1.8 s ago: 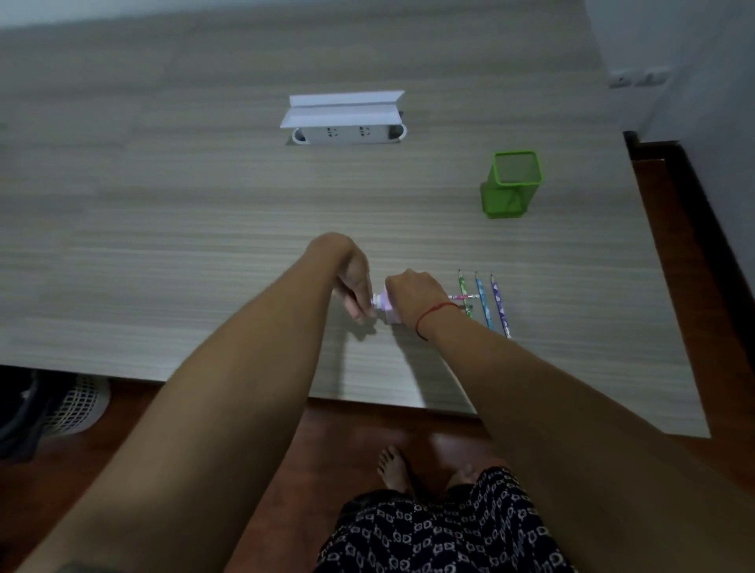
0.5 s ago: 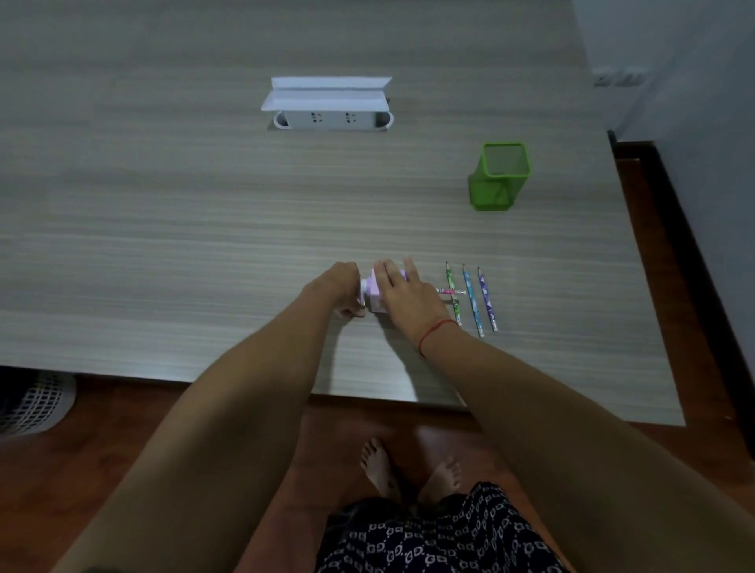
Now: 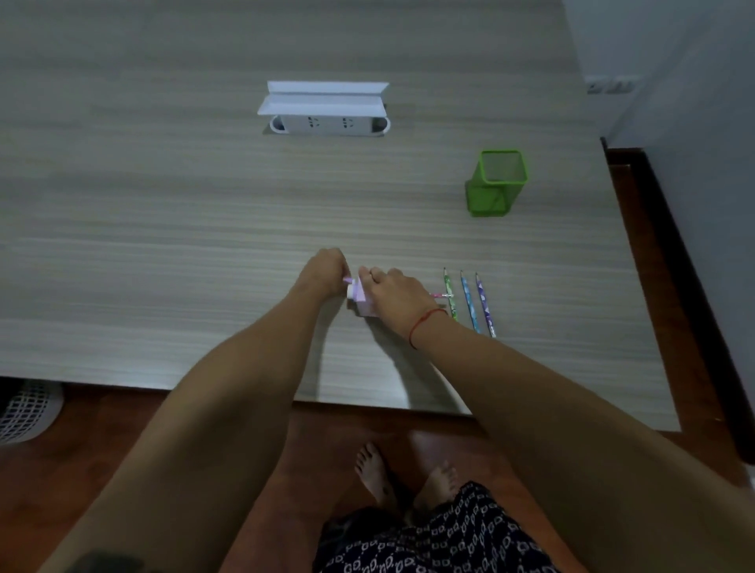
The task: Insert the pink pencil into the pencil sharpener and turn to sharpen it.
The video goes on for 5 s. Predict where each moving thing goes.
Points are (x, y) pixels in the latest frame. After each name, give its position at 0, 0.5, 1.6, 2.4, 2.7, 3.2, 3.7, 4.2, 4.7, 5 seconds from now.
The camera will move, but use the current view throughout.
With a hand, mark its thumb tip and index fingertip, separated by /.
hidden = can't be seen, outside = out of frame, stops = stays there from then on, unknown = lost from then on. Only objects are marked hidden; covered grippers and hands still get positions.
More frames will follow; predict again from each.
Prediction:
left hand: (346, 285)/(341, 286) (345, 312)/(339, 311) (334, 294)/(337, 290) (342, 318)/(333, 320) (335, 269)/(335, 270) (344, 319)/(335, 315) (334, 271)/(332, 269) (341, 335)/(335, 328) (338, 274)/(336, 268) (329, 284)/(328, 282)
right hand: (378, 291)/(367, 263) (379, 296)/(361, 264) (380, 314)/(380, 312) (383, 309)/(382, 296) (381, 324)/(380, 302) (371, 292)/(365, 268) (362, 291)/(361, 260) (364, 300)/(358, 269) (364, 291)/(360, 260) (359, 299)/(358, 263)

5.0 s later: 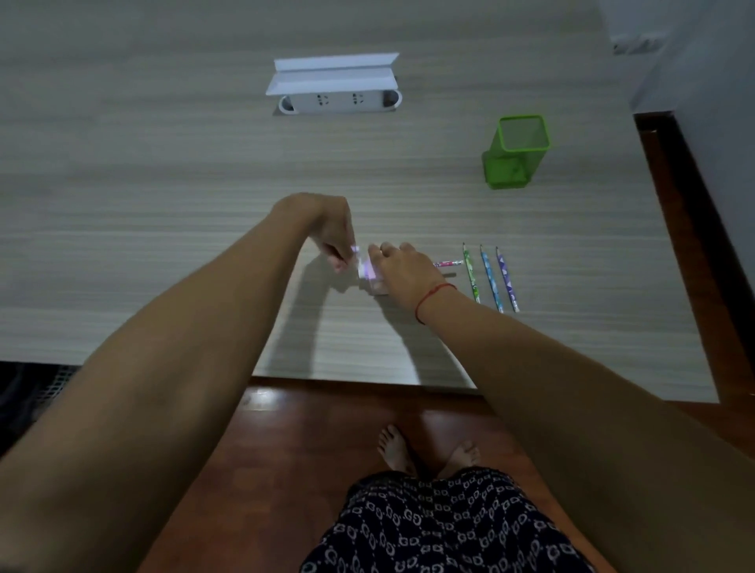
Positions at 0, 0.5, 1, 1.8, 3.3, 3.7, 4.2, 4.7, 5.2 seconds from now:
pink pencil sharpener: (370, 271) (372, 271) (370, 275) (370, 273) (364, 271) (365, 276) (379, 274) (409, 274) (411, 267)
pink pencil: (445, 263) (445, 263) (445, 263) (445, 263) (445, 263) (445, 263) (438, 269) (433, 273) (517, 268)
left hand: (347, 262)/(345, 261) (352, 258)/(348, 258) (357, 295)/(350, 295) (350, 266)/(343, 260) (341, 258)/(340, 258) (354, 300)/(345, 304) (374, 299)/(379, 253) (404, 298)/(397, 266) (406, 288)/(396, 260)
right hand: (377, 277)/(375, 240) (375, 274)/(374, 241) (373, 268)/(373, 249) (373, 268)/(379, 253) (369, 267)/(372, 255) (366, 271)/(373, 262) (379, 293)/(380, 228) (450, 262)/(444, 261) (532, 272)/(538, 265)

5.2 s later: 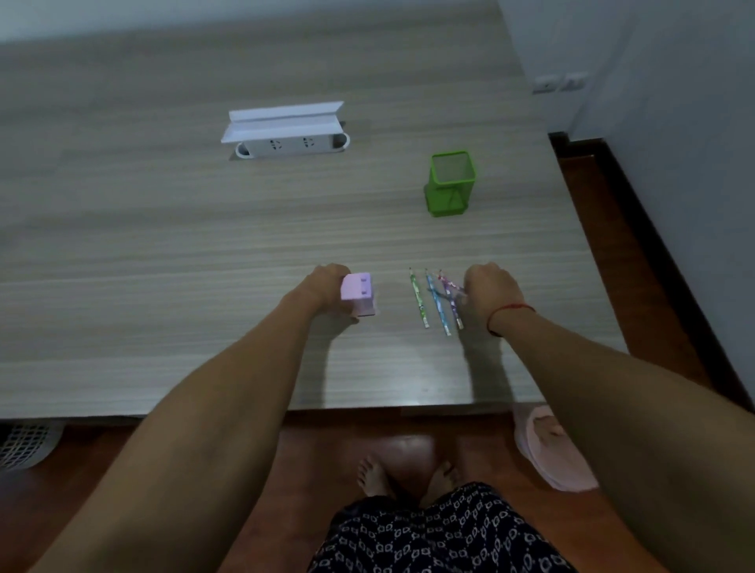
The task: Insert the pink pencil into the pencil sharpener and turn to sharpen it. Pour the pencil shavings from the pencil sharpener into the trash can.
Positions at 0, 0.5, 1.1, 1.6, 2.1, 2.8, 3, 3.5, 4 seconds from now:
pink pencil sharpener: (357, 293) (376, 291) (371, 296) (347, 295) (335, 297) stops
pink shavings drawer: hidden hidden hidden (362, 309) (380, 292) (402, 227) (467, 226) outside outside
pink pencil: (453, 287) (475, 289) (480, 304) stops
left hand: (355, 313)/(347, 287) (380, 312)/(367, 286) (363, 314)/(360, 286) (347, 313)/(342, 287) (338, 324)/(330, 279) (381, 251)/(389, 225) (461, 247)/(460, 222) (743, 349)/(730, 322) outside
right hand: (469, 289)/(475, 283) (485, 304)/(489, 298) (388, 327)/(397, 284) (348, 321)/(353, 290) (378, 314)/(390, 292) (396, 248)/(411, 228) (452, 243)/(472, 228) (724, 341)/(749, 326) (747, 423)/outside

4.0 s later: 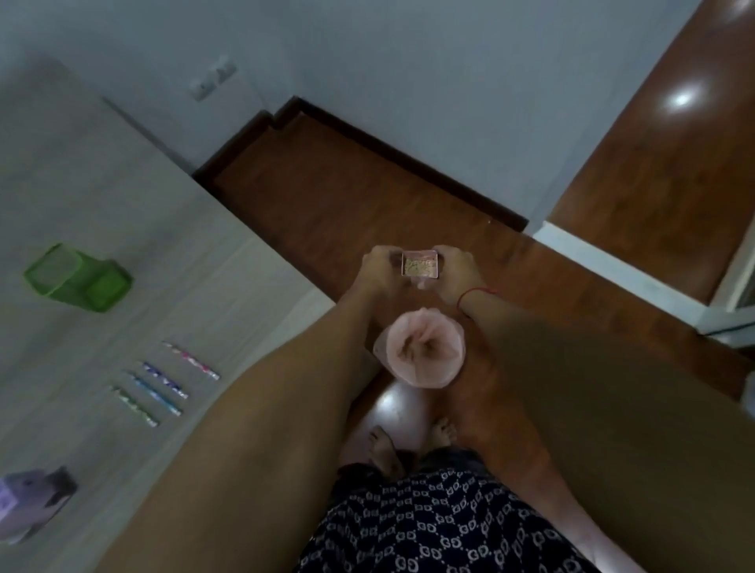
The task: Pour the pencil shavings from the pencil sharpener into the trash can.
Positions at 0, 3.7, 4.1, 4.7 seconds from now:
pink shavings drawer: (420, 265) (431, 281) (346, 168) (39, 361)
left hand: (419, 286)/(413, 267) (419, 280)/(423, 279) (321, 173)/(332, 166) (2, 381)/(24, 364)

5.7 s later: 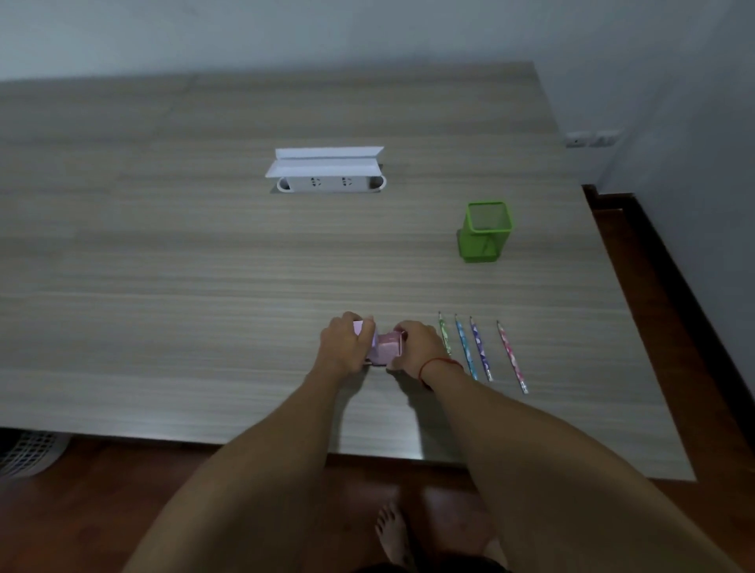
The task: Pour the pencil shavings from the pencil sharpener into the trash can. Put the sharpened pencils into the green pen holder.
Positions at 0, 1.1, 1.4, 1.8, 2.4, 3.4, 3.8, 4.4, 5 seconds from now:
pink pencil: (512, 357) (512, 357) (512, 357) (512, 357) (512, 357) (512, 357) (512, 357) (512, 357) (507, 342)
green pencil: (445, 336) (445, 336) (445, 336) (445, 336) (424, 360) (470, 171) (473, 190) (477, 216) (477, 216)
blue pencil: (466, 347) (466, 347) (466, 347) (466, 347) (461, 357) (516, 175) (502, 195) (483, 223) (483, 223)
purple pencil: (481, 348) (481, 348) (481, 348) (481, 348) (481, 348) (481, 348) (481, 348) (481, 348) (463, 342)
left hand: (370, 322)/(362, 330) (371, 319)/(360, 325) (370, 319)/(358, 321) (434, 305)/(423, 308) (438, 349)/(420, 345) (481, 173)/(475, 176) (489, 210)/(477, 216) (484, 314)/(456, 320) (472, 321)/(461, 329)
right hand: (386, 368)/(392, 337) (369, 362)/(368, 354) (396, 356)/(388, 356) (463, 340)/(473, 335) (456, 348)/(462, 336) (513, 174)/(517, 178) (501, 211)/(509, 213) (506, 323)/(522, 314) (497, 328)/(509, 335)

